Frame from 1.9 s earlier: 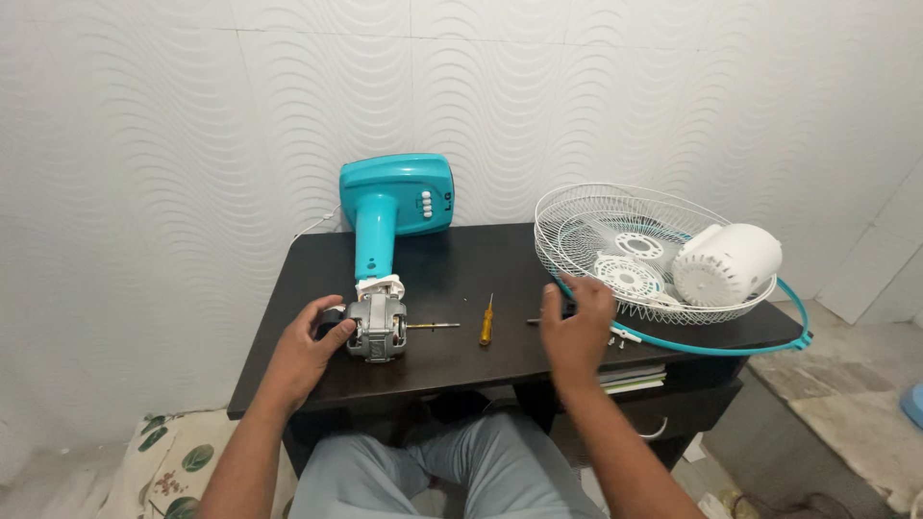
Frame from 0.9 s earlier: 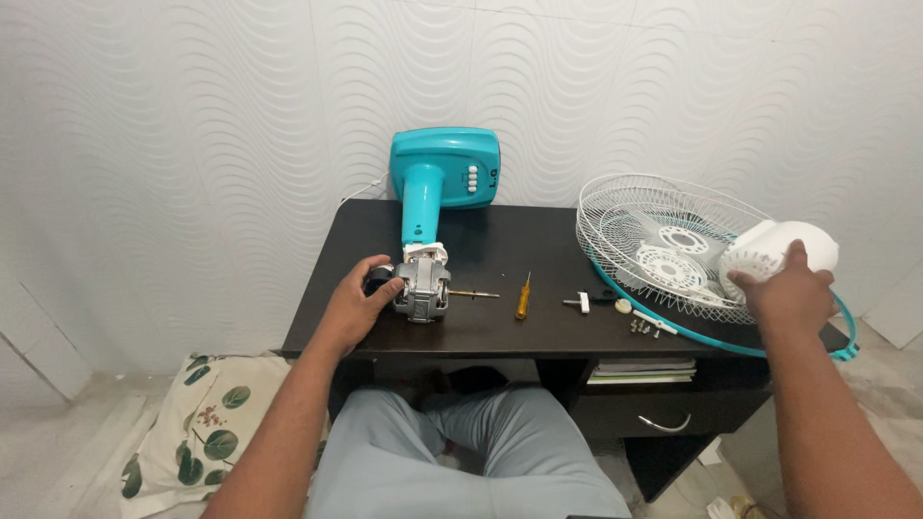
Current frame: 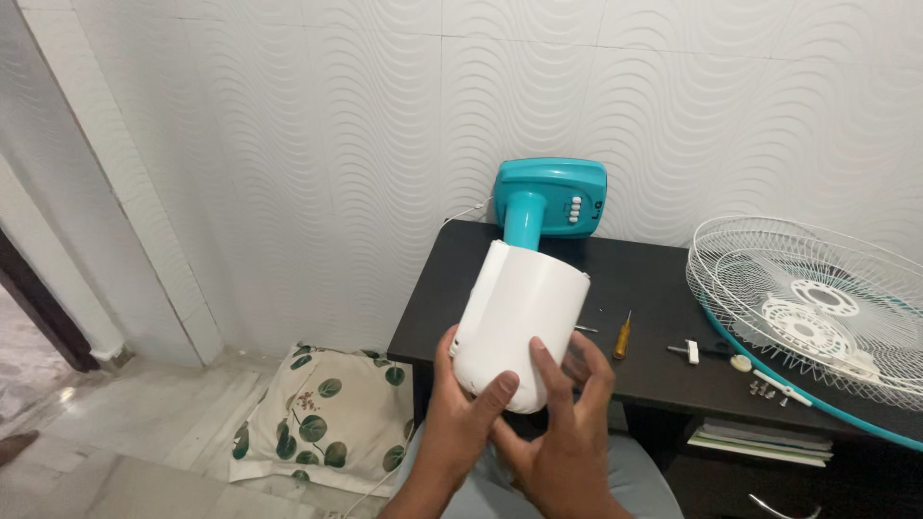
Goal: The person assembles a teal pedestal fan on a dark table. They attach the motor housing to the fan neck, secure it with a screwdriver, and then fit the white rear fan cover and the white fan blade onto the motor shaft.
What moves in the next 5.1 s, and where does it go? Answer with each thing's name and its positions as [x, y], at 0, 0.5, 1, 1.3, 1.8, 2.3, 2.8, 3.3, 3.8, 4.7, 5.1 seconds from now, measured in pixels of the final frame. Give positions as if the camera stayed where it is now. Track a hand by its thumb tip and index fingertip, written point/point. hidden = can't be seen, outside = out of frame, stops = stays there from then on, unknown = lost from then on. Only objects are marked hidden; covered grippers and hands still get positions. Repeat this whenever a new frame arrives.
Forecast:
teal fan stand with motor: [524, 223] [524, 223] [524, 223] [511, 229] [516, 230] [506, 226] stops
white cylindrical motor housing: [519, 320] [410, 315] [398, 298] [396, 300] [411, 300] [446, 296] [458, 294] [449, 291] [442, 291] [490, 304] [474, 299]
left hand: [505, 373]/[467, 332] [378, 335]/[349, 300] [350, 293]/[360, 285] [355, 295]/[355, 287] [373, 296]/[370, 289] [413, 286]/[396, 275] [424, 285]/[410, 272] [411, 278]/[406, 272] [402, 271]/[408, 274] [454, 281]/[434, 289] [432, 270]/[424, 284]
right hand: [484, 414]/[539, 341] [596, 345]/[613, 357] [552, 301]/[543, 324] [543, 306]/[544, 315] [558, 308]/[546, 314] [562, 307]/[549, 315] [564, 306]/[546, 312] [563, 308]/[543, 313] [562, 308]/[542, 312] [557, 306]/[547, 308] [558, 308]/[549, 309]

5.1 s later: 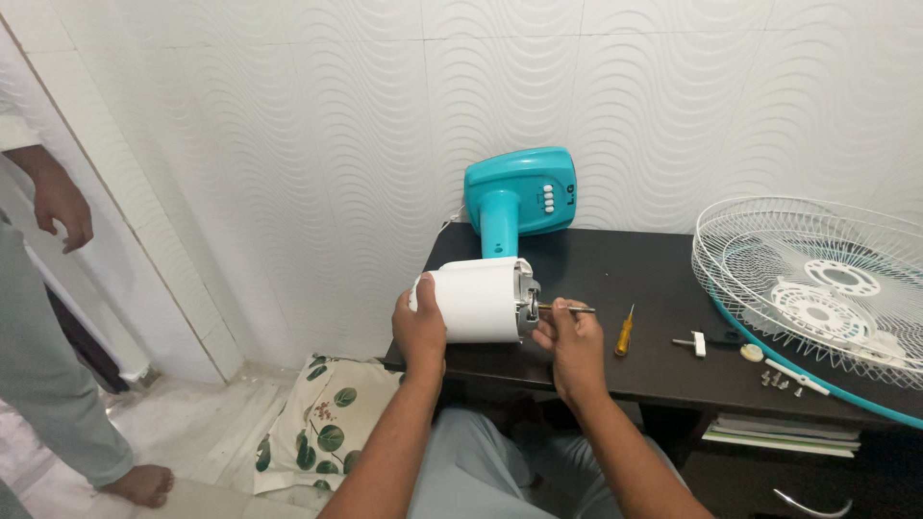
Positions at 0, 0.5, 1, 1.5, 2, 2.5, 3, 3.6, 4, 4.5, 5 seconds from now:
teal fan stand with motor: [499, 226] [506, 231] [503, 230] [503, 229] [506, 230] [506, 226] [473, 178] [482, 237] [422, 226] [413, 289] [415, 280]
white cylindrical motor housing: [472, 300] [493, 315] [495, 316] [497, 315] [395, 296] [400, 292] [475, 249] [397, 267] [457, 268] [485, 278] [488, 287]
left hand: [428, 273]/[425, 287] [443, 275]/[441, 292] [461, 287]/[453, 273] [505, 375]/[499, 282] [419, 338]/[380, 267] [417, 298]/[380, 287] [456, 255]/[450, 234] [353, 280]/[376, 264] [424, 278]/[439, 258] [463, 278]/[471, 263] [456, 276]/[478, 266]
right hand: [562, 301]/[553, 303] [535, 313]/[537, 315] [539, 316]/[539, 317] [538, 311]/[540, 319] [555, 302]/[552, 309] [558, 266]/[578, 268] [542, 263]/[556, 264] [564, 301]/[560, 284] [580, 337]/[574, 333] [599, 351]/[573, 321] [589, 372]/[560, 332]

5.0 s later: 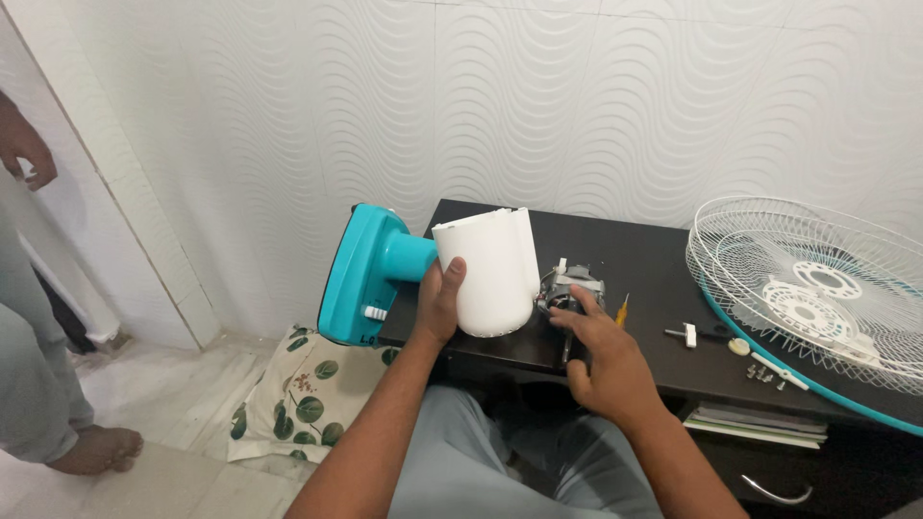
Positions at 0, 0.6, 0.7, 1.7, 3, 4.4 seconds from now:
teal fan stand with motor: [412, 259] [421, 261] [421, 261] [434, 263] [429, 258] [401, 278]
white cylindrical motor housing: [487, 271] [499, 272] [502, 273] outside [902, 296] [902, 296]
white round perforated motor cover: [810, 313] [810, 313] [810, 313] [810, 313] [817, 316] [637, 272]
left hand: [457, 258]/[477, 250] [461, 264]/[481, 248] [459, 264]/[483, 252] [513, 320]/[511, 259] [522, 318]/[516, 274] [530, 306]/[474, 299]
right hand: [582, 362]/[557, 321] [478, 305]/[546, 239] [466, 314]/[549, 240] [921, 314]/outside [811, 334]/[857, 335] [666, 298]/[683, 289]

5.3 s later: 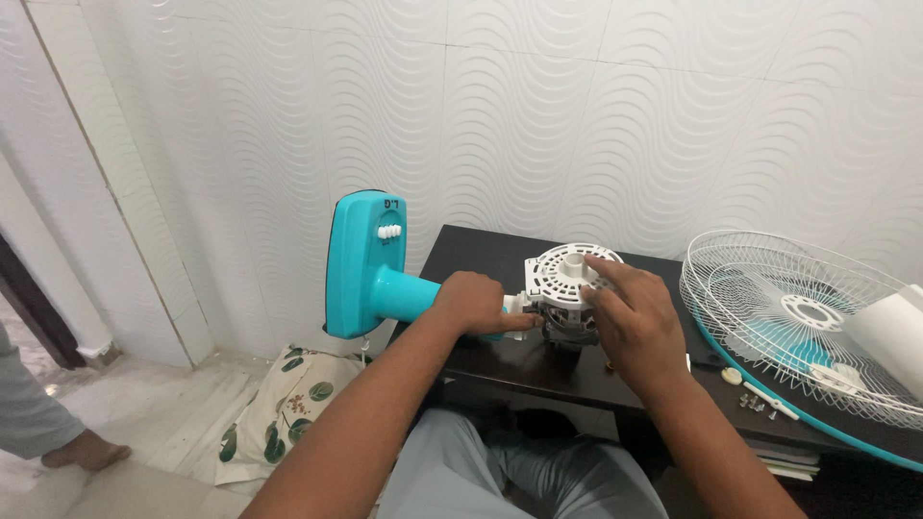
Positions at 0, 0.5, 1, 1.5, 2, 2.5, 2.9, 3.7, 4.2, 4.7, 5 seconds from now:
white round perforated motor cover: [574, 277] [576, 300] [576, 300] [569, 338] [569, 349] [573, 337] [574, 330] [572, 325] stops
left hand: [539, 328]/[479, 320] [535, 343]/[475, 321] [529, 353]/[475, 319] [514, 348]/[491, 319] [544, 339]/[552, 308] [538, 341]/[541, 314] [543, 350]/[546, 312] [512, 367]/[545, 320] [516, 371]/[541, 323] [536, 348]/[548, 310] [559, 305]/[548, 315]
right hand: [588, 295]/[587, 286] [600, 343]/[585, 323] [555, 350]/[621, 282] [566, 350]/[619, 295] [564, 360]/[608, 305] [564, 399]/[634, 313] [562, 374]/[600, 292] [558, 369]/[616, 300] stops

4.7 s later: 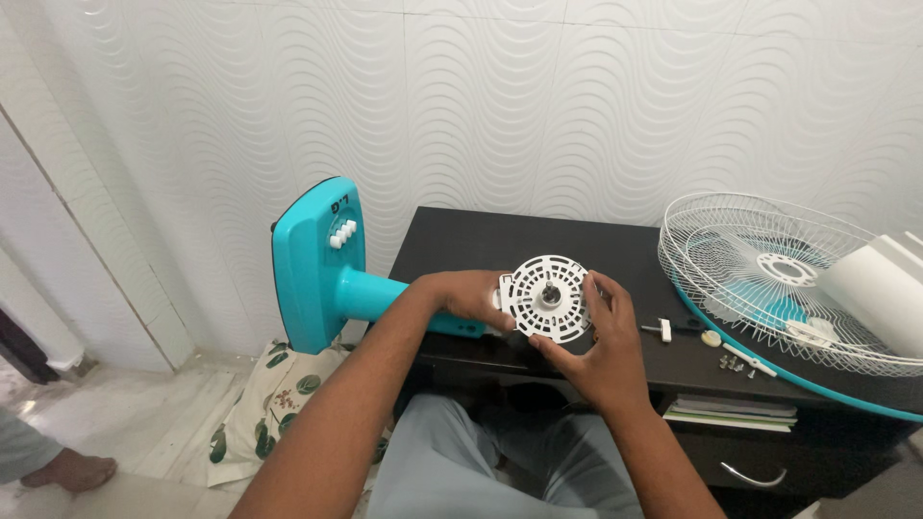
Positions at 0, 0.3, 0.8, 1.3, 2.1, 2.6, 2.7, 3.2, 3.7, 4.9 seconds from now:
left hand: [514, 329]/[526, 289] [534, 284]/[526, 295] [539, 288]/[523, 302] [537, 286]/[522, 302] [537, 283]/[523, 299] [541, 281]/[523, 306] [541, 281]/[524, 302] [544, 283]/[527, 300] [541, 284]/[526, 301] [535, 279]/[523, 295]
right hand: [534, 344]/[587, 275] [534, 343]/[586, 274] [533, 344]/[585, 277] [534, 342]/[586, 274] [535, 340]/[589, 274] [537, 340]/[590, 275] [537, 338]/[590, 274] [538, 344]/[594, 273] [593, 334]/[607, 313] [773, 395]/[788, 378]

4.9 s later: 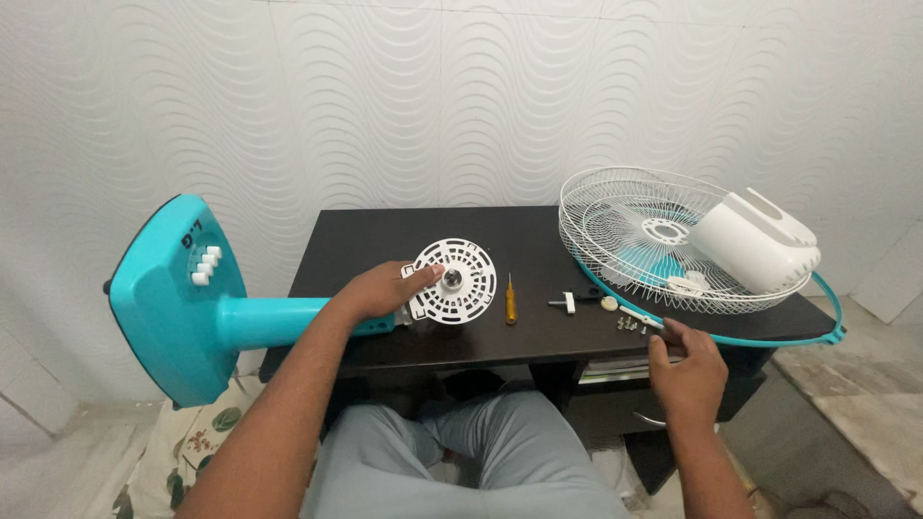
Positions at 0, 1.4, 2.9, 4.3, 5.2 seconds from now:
left hand: [439, 267]/[432, 285] [441, 267]/[433, 284] [445, 280]/[419, 270] [450, 279]/[421, 289] [450, 280]/[423, 294]
right hand: [657, 338]/[667, 321] [627, 329]/[625, 321] [484, 294]/[484, 283] stops

